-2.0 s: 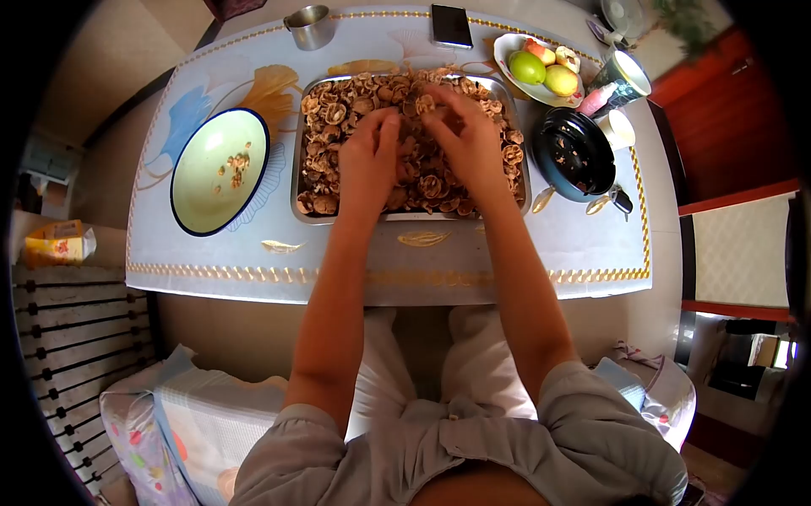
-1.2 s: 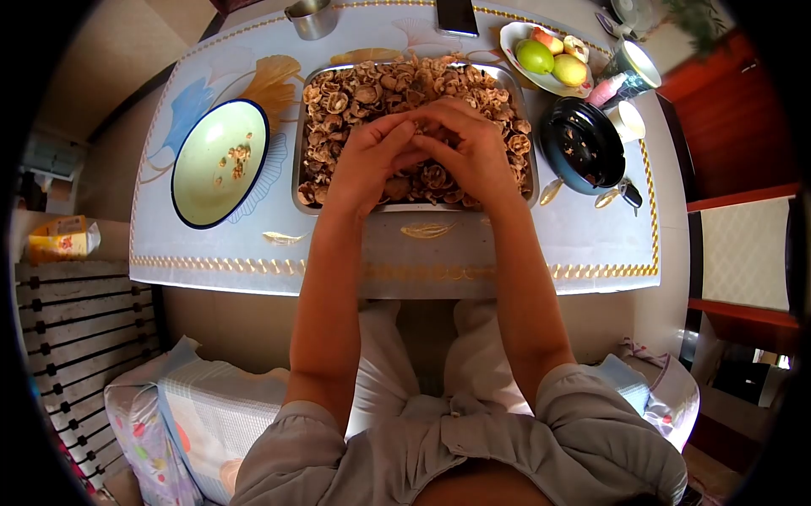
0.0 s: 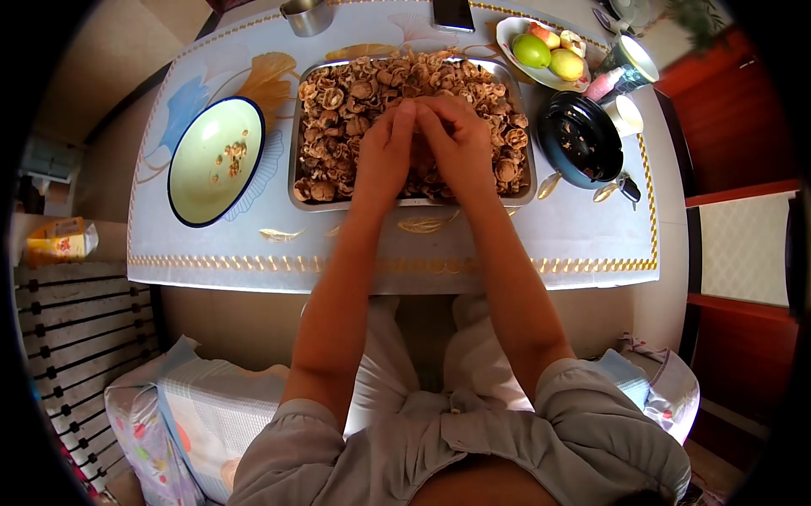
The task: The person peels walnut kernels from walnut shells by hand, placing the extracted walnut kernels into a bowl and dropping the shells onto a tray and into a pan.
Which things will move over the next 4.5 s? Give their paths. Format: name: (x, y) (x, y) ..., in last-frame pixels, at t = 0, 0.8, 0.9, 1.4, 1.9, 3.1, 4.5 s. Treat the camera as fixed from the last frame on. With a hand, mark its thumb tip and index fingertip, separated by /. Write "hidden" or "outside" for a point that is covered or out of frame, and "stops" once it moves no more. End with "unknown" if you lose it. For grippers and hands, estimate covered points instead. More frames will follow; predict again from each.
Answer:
left hand: (406, 106)/(423, 119) (410, 104)/(420, 126) (413, 105)/(421, 131) (399, 99)/(417, 115) (395, 99)/(410, 114) (440, 127)/(442, 110) (434, 129)/(425, 148)
right hand: (421, 111)/(418, 103) (437, 101)/(430, 131) (441, 103)/(436, 130) (428, 103)/(417, 107) (425, 108)/(392, 113) (451, 103)/(425, 110) (441, 102)/(438, 133)

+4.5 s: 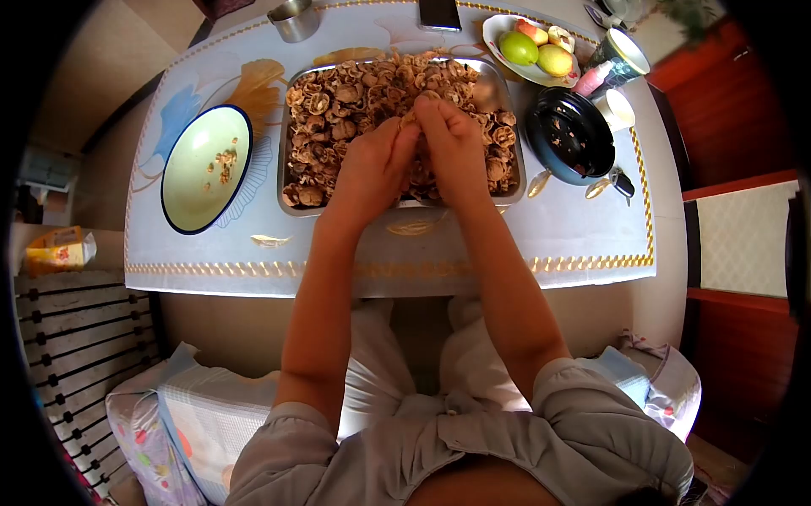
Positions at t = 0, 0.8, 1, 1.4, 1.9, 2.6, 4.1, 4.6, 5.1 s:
cracked walnut piece: (409, 120) (410, 120) (406, 121) (399, 122) (390, 124) (368, 139) hidden hidden hidden
left hand: (415, 131)/(407, 150) (398, 119)/(412, 126) (390, 116)/(408, 127) (383, 120)/(398, 136) (370, 113)/(398, 123) (323, 109)/(354, 104) (177, 190)/(185, 176) (173, 189)/(168, 180) (348, 128)/(356, 144)
right hand: (422, 103)/(420, 134) (418, 111)/(403, 103) (409, 128)/(403, 97) (398, 140)/(388, 110) (405, 120)/(392, 107) (375, 141)/(377, 123) (286, 213)/(287, 205) (315, 100)/(319, 83) (362, 115)/(356, 113)

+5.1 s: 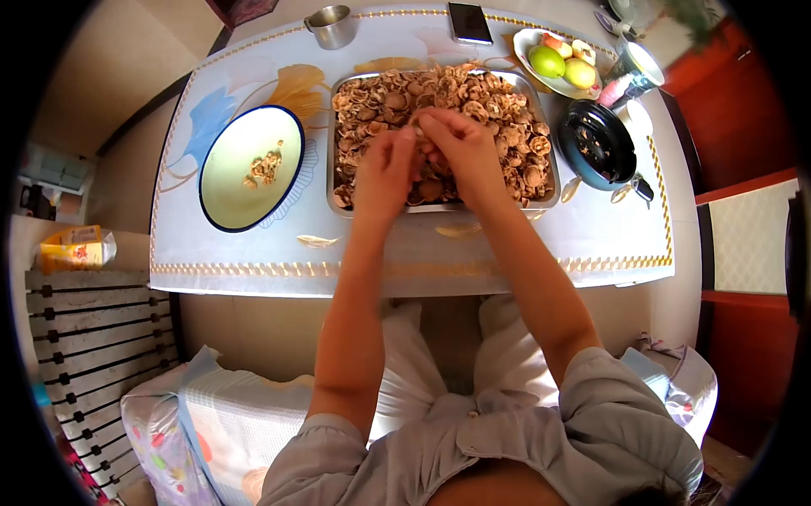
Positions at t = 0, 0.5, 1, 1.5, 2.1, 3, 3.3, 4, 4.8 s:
cracked walnut piece: (417, 130) (446, 141) (450, 140) (433, 141) hidden hidden hidden hidden hidden
cracked walnut piece: hidden hidden hidden hidden (452, 119) (473, 126) stops
left hand: (407, 133)/(413, 148) (432, 129)/(448, 151) (442, 132)/(455, 170) (423, 124)/(434, 153) (451, 118)/(445, 127) (461, 125)/(460, 126) (460, 126)/(468, 135) (479, 132)/(479, 141) (464, 123)/(481, 135)
right hand: (423, 121)/(414, 118) (452, 132)/(445, 140) (457, 131)/(447, 136) (509, 95)/(512, 89) (465, 123)/(459, 119) (487, 114)/(477, 111) (482, 119)/(468, 115) (496, 117)/(465, 128) (484, 119)/(470, 126)

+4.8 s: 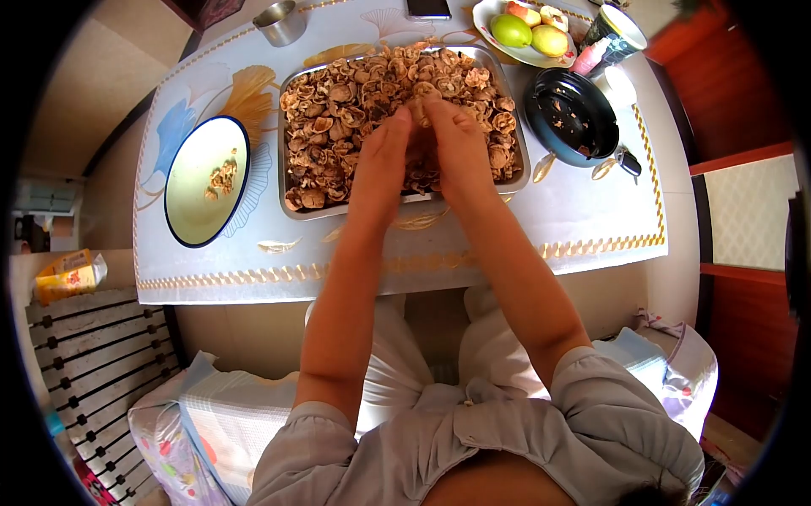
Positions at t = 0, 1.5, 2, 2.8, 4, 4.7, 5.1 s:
cracked walnut piece: (419, 111) (401, 128) (401, 130) (402, 134) (390, 118) (404, 115) (412, 113)
left hand: (400, 110)/(426, 119) (379, 119)/(391, 146) (390, 110)/(404, 139) (382, 121)/(394, 138) (397, 125)/(396, 97) (409, 127)/(408, 110) (411, 122)/(408, 109)
right hand: (427, 101)/(411, 112) (411, 104)/(408, 138) (413, 102)/(409, 139) (414, 107)/(410, 150) (406, 130)/(402, 104) (415, 120)/(413, 109) (424, 112)/(420, 103)

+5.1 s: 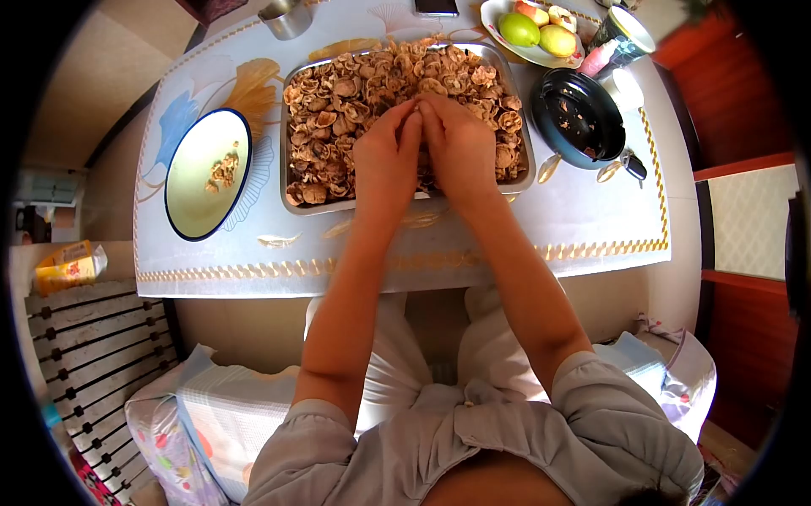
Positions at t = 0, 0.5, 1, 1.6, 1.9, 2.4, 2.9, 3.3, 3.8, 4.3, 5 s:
cracked walnut piece: (417, 109) (415, 109) (413, 109) (410, 108) (419, 111) (434, 116) (415, 122) (408, 112) (381, 128) (387, 119) (408, 122)
left hand: (416, 118)/(413, 105) (408, 114)/(410, 106) (382, 108)/(397, 101) (405, 106)/(413, 114) (423, 109)/(431, 113) (441, 121)/(441, 105) (406, 109)/(426, 123) (395, 108)/(414, 128) (355, 101)/(405, 108) (373, 103)/(407, 101) (385, 99)/(411, 120)
right hand: (429, 108)/(426, 99) (417, 110)/(418, 101) (429, 104)/(419, 98) (420, 100)/(411, 105) (432, 98)/(409, 109) (452, 91)/(422, 105) (432, 96)/(408, 96) (418, 110)/(411, 100) (472, 83)/(454, 85) (394, 126)/(390, 112) (417, 104)/(404, 111)

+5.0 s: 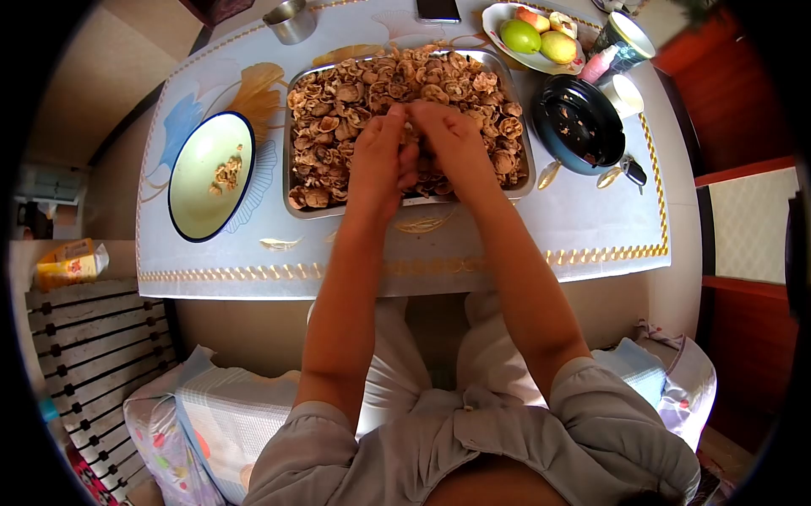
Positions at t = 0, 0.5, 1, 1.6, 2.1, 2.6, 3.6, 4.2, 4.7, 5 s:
cracked walnut piece: (409, 128) (416, 123) (412, 125) (378, 116) (394, 113) hidden hidden hidden hidden hidden
cracked walnut piece: hidden hidden hidden hidden hidden (483, 94) (410, 116) hidden hidden hidden
cracked walnut piece: hidden hidden hidden hidden hidden hidden hidden hidden (503, 111) (424, 108)
left hand: (388, 105)/(413, 126) (400, 113)/(416, 125) (400, 115)/(405, 134) (365, 117)/(392, 116) (353, 98)/(389, 123) (201, 150)/(198, 149) (392, 109)/(411, 131) (376, 113)/(374, 130) (343, 147)/(334, 155) (387, 122)/(385, 106)
right hand: (418, 111)/(405, 117) (422, 103)/(411, 122) (419, 107)/(414, 133) (463, 94)/(415, 79) (398, 114)/(398, 103) (480, 97)/(485, 85) (422, 109)/(417, 119) (524, 116)/(522, 98) (510, 113)/(509, 98) (437, 106)/(432, 92)

